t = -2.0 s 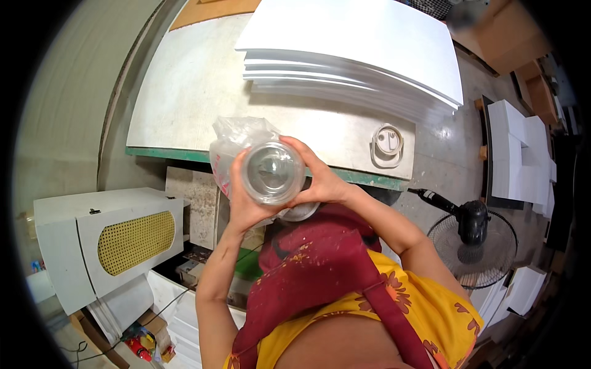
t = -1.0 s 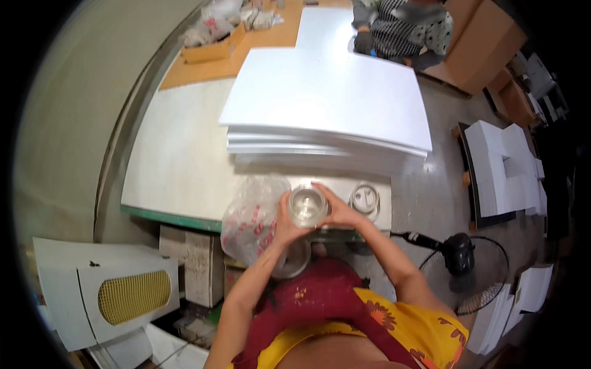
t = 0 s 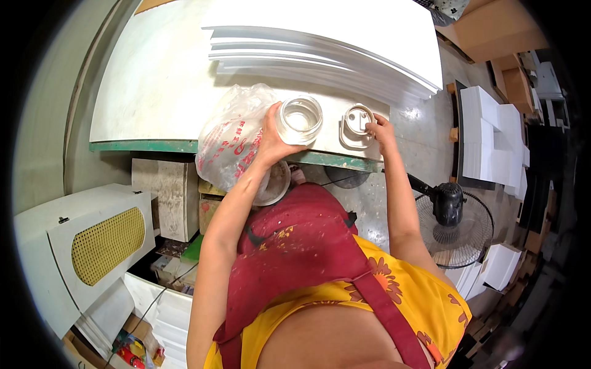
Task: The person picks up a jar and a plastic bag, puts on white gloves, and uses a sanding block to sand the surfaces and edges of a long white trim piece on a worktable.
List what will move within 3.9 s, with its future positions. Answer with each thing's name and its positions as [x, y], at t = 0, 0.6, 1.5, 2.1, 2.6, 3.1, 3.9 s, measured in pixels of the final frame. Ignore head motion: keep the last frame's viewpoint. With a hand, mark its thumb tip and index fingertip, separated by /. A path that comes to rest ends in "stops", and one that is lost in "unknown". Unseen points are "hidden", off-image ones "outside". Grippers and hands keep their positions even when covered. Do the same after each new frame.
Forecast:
round lid with loop handle: [358, 122] [346, 111] [296, 113] [291, 115] [283, 120] [280, 125] [293, 114]
right hand: [365, 123]/[369, 116] [363, 115]/[362, 114] [314, 137]/[306, 119] [308, 124]/[294, 85] [307, 127]/[287, 92] [310, 130]/[278, 96] [300, 107]/[320, 91]

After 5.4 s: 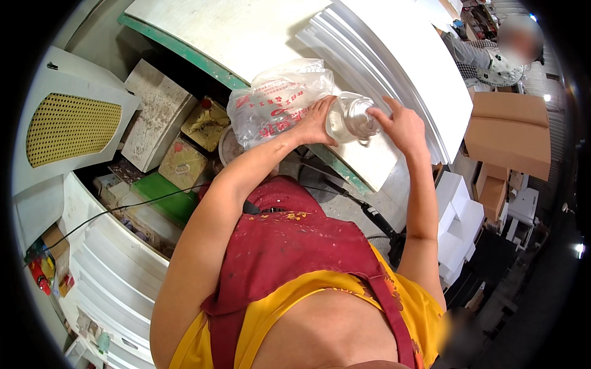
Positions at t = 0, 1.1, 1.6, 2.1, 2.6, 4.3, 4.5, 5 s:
clear jar: [344, 119] [345, 120] [347, 121] [348, 119] [358, 125] [358, 125] [363, 129] [354, 126]
round lid with loop handle: [363, 116] [358, 117] [347, 116] [348, 113] [365, 119] stops
clear plastic bag with red print: [277, 102] [277, 102] [277, 102] [277, 102] [269, 117] [348, 128] [358, 123] [350, 123]
left hand: [335, 145]/[337, 97] [333, 144]/[334, 99] [333, 146]/[333, 101] [328, 141]/[327, 95] [260, 75]/[253, 51] [323, 156]/[329, 116] [326, 148]/[333, 111] [322, 141]/[333, 111]
right hand: [367, 110]/[386, 100] [352, 140]/[361, 93] [339, 128]/[357, 89] [338, 125]/[366, 86] [328, 138]/[331, 118] [367, 147]/[372, 136] [350, 168]/[378, 126] [335, 134]/[343, 112]

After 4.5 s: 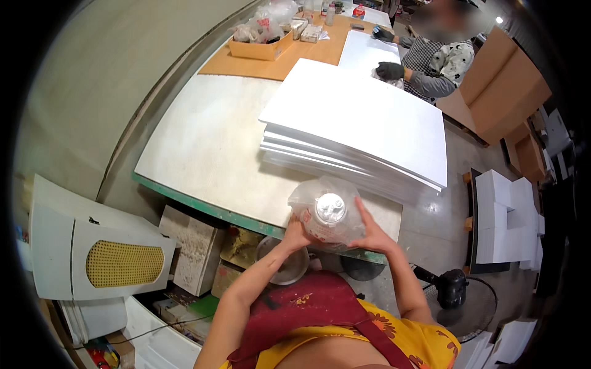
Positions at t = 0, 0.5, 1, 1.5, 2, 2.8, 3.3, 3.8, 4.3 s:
clear jar: [328, 217] [329, 214] [308, 229] [208, 240] [41, 187] hidden [23, 191] hidden hidden
round lid with loop handle: [331, 208] [337, 205] [314, 215] [211, 208] hidden hidden hidden hidden hidden
clear plastic bag with red print: [328, 212] [325, 213] [304, 230] [185, 267] hidden hidden hidden hidden hidden
left hand: [325, 240]/[317, 207] [326, 233]/[323, 203] [312, 241]/[304, 217] [233, 270]/[195, 233] [56, 249]/[35, 208] [31, 210]/[29, 206] unknown
right hand: [348, 248]/[358, 199] [325, 226]/[326, 203] [312, 235]/[305, 212] [251, 238]/[234, 219] [75, 187]/[66, 175] [31, 188]/[36, 171] [38, 176]/[42, 159] [216, 231]/[216, 234] [216, 248]/[213, 248]

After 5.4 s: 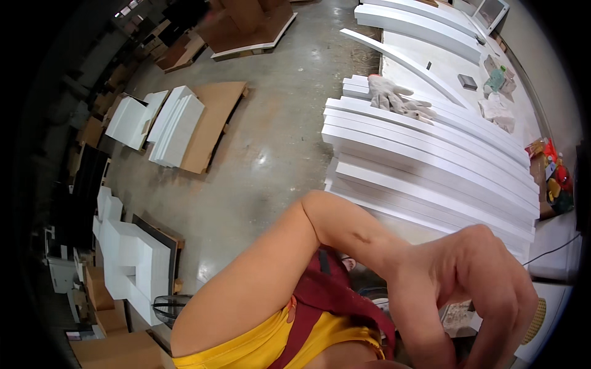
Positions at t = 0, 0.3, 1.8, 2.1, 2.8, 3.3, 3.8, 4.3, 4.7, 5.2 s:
white glove with orange cuff: [388, 94] [388, 94] [388, 94] [388, 94] [388, 94] [388, 94] [388, 94] [388, 94] [387, 102] [364, 61]
left hand: outside/[453, 366] [367, 324]/[385, 323] [297, 76]/[295, 79] [318, 58]/[317, 60] [366, 55]/[380, 53] [386, 74]/[406, 69] [394, 71]/[412, 68] [395, 70]/[405, 70] stops
right hand: outside/[472, 367] [366, 263]/[401, 262] [309, 181]/[308, 181] [314, 161]/[312, 161] [304, 142]/[304, 140] [313, 153]/[313, 154] [316, 128]/[318, 130] [343, 78]/[351, 86] [377, 100]/[387, 101] [359, 65]/[361, 66]

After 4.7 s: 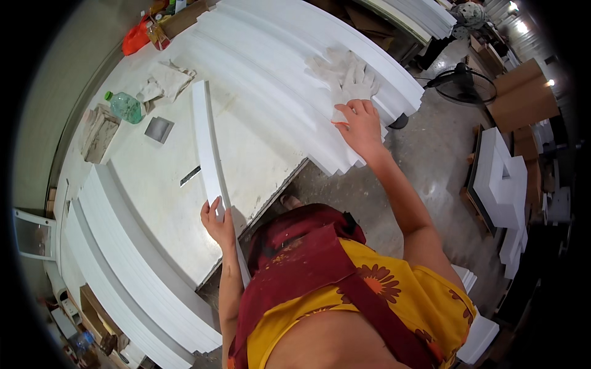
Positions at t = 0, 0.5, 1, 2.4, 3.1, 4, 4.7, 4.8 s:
white glove with orange cuff: [356, 90] [382, 112] [278, 227] [293, 170] [277, 180] [281, 157] [271, 168] [272, 166]
left hand: [228, 211]/[218, 200] [222, 212]/[212, 202] [271, 214]/[279, 194] [259, 179]/[268, 176] [258, 188]/[262, 185] [266, 192]/[266, 183] [259, 153]/[275, 142] [252, 157]/[270, 144]
right hand: [340, 123]/[339, 108] [387, 114]/[388, 110] [268, 195]/[266, 196] [264, 189]/[267, 186] [246, 199]/[250, 196] [253, 208]/[252, 204] [245, 204]/[246, 199] [245, 203]/[246, 199]

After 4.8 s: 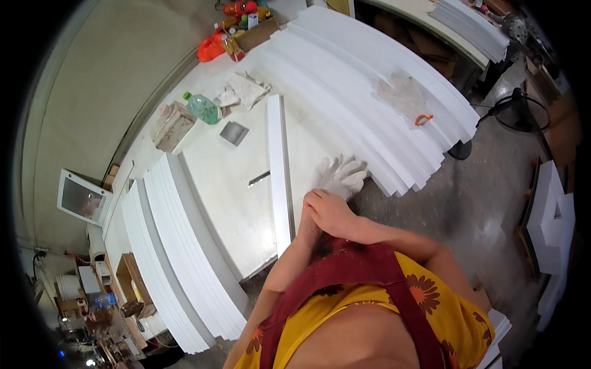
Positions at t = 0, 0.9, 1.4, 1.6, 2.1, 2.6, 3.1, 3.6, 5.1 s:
white glove with orange cuff: [337, 178] [333, 176] [309, 184] [338, 215] [348, 235] [329, 194] [314, 160] [330, 174] [313, 211]
white glove with orange cuff: [404, 99] [404, 99] [404, 99] [404, 99] [404, 99] [404, 99] [404, 99] [404, 99] [336, 192]
left hand: [321, 167]/[338, 159] [308, 156]/[332, 146] [274, 169]/[308, 143] [311, 208]/[373, 197] [351, 236]/[380, 236] [325, 184]/[346, 171] [328, 132]/[330, 125] [351, 157]/[354, 153] [338, 196]/[333, 188]
right hand: [308, 208]/[309, 205] [309, 211]/[310, 206] [328, 219]/[324, 218] [345, 207]/[340, 207] [337, 208]/[331, 208] [330, 207]/[321, 211] [325, 202]/[326, 191] [320, 206]/[323, 205] [342, 193]/[340, 185]

